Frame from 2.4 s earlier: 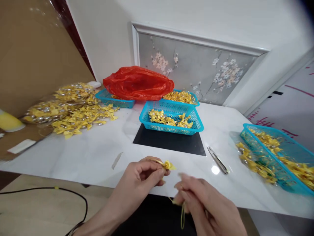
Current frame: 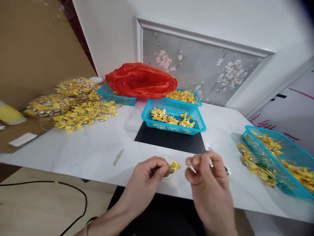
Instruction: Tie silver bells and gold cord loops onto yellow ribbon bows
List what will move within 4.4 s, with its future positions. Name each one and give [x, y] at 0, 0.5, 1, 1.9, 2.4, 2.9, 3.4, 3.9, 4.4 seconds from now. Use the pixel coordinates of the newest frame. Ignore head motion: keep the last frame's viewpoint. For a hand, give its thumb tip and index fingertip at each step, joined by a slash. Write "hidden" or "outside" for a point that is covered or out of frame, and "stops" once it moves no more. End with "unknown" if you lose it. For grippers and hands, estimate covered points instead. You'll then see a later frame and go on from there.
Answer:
yellow bow with silver bell and gold loop: [172, 167] [169, 165] [170, 164] [167, 160] [156, 147] [170, 157] [185, 164] [189, 166] [185, 165]
metal thread snips: [226, 168] [226, 168] [226, 168] [226, 168] [226, 168] [226, 168] [219, 154] [224, 176] [211, 174]
left hand: [169, 166]/[170, 177] [166, 158]/[165, 172] [171, 164]/[155, 174] [174, 165]/[169, 164] [159, 149]/[154, 150] [167, 159]/[171, 163] [179, 169]/[187, 173] [184, 173]/[189, 170] [183, 169]/[185, 164]
right hand: [202, 157]/[200, 160] [238, 161]/[240, 161] [235, 160]/[237, 160] unknown

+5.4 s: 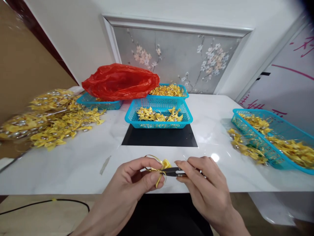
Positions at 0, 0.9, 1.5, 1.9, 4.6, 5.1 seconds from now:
metal thread snips: [180, 172] [199, 151] [198, 158] stops
left hand: [165, 172]/[163, 170] [161, 169]/[161, 164] [156, 168]/[164, 169] [148, 177]/[144, 171] [68, 135]/[63, 128] outside
right hand: [184, 170]/[177, 165] [201, 151]/[200, 147] [172, 170]/[168, 178] [178, 172]/[170, 173] unknown

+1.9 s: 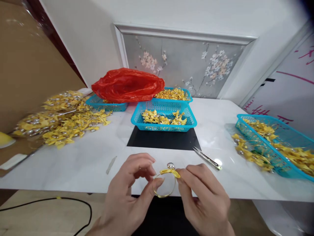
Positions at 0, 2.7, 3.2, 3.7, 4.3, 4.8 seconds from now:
needle with yellow thread: hidden hidden hidden [207, 123] [238, 100] [231, 134]
left hand: [155, 177]/[152, 170] [79, 134]/[75, 127] [12, 175]/[1, 172] unknown

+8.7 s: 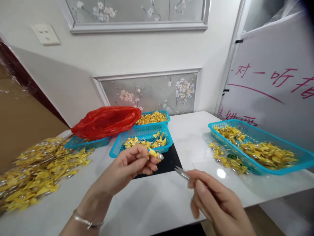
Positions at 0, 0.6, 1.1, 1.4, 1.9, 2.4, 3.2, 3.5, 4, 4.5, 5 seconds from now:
yellow bow with silver bell and gold loop: [156, 155] [131, 224] [131, 207] [128, 211] [133, 217] [133, 221] [128, 215] [130, 221] [122, 225] [121, 224] [126, 212]
left hand: [149, 157]/[147, 160] [121, 229]/[128, 227] [131, 211]/[129, 200] [109, 216]/[125, 204] [124, 218]/[126, 209] [132, 221]/[130, 210] [125, 204]/[127, 199] [128, 213]/[126, 215] [122, 213]/[122, 212] [122, 211]/[122, 219] [122, 204]/[125, 211]
right hand: [197, 180]/[187, 175] [134, 226]/[129, 211] [131, 224]/[135, 222] [137, 217]/[136, 228] [141, 200]/[144, 226] [126, 201]/[134, 220] [133, 204]/[137, 206] [133, 203]/[139, 224] [131, 208]/[134, 227] [126, 216]/[124, 232] [137, 204]/[132, 217]

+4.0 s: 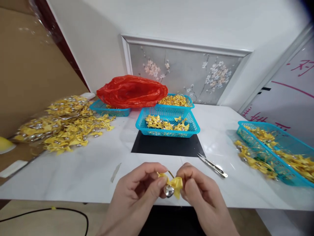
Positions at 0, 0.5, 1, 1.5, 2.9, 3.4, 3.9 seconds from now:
needle with yellow thread: hidden hidden [178, 159] hidden hidden hidden [181, 165]
yellow bow with silver bell and gold loop: [171, 186] [168, 185] [165, 176] [163, 175] [168, 181] [165, 183] [170, 185]
left hand: [170, 176]/[170, 175] [167, 174]/[167, 181] [162, 168]/[166, 175] [158, 167]/[162, 175] [162, 179]/[166, 190] [161, 179]/[164, 187] [163, 182]/[170, 188]
right hand: [182, 174]/[178, 190] [177, 180]/[170, 193] [175, 172]/[170, 181] [175, 169]/[172, 180] unknown

